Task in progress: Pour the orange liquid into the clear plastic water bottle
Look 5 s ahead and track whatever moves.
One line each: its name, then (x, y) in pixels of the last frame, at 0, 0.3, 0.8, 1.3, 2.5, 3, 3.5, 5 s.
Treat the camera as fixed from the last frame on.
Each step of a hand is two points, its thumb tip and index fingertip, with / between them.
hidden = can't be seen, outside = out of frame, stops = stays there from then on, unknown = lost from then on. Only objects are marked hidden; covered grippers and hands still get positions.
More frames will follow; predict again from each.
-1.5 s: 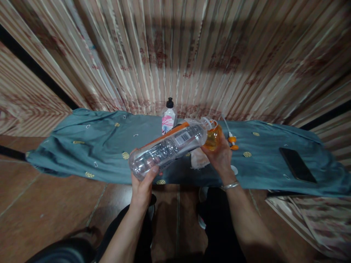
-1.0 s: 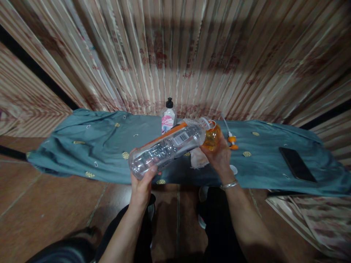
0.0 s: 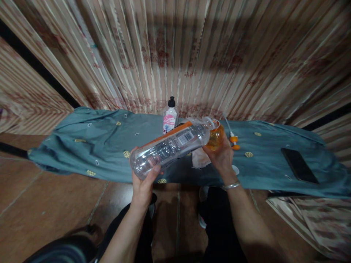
left hand: (157, 165)/(139, 147) (157, 165)/(140, 147) (157, 165)/(141, 147) (157, 165)/(140, 147) (154, 164)/(134, 146) stops

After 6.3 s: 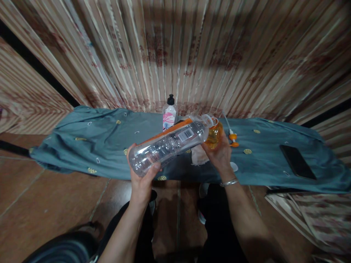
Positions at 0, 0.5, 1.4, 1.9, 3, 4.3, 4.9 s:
left hand: (157, 162)/(136, 144) (158, 162)/(137, 145) (158, 163)/(137, 146) (158, 163)/(136, 147) (165, 167)/(140, 147) stops

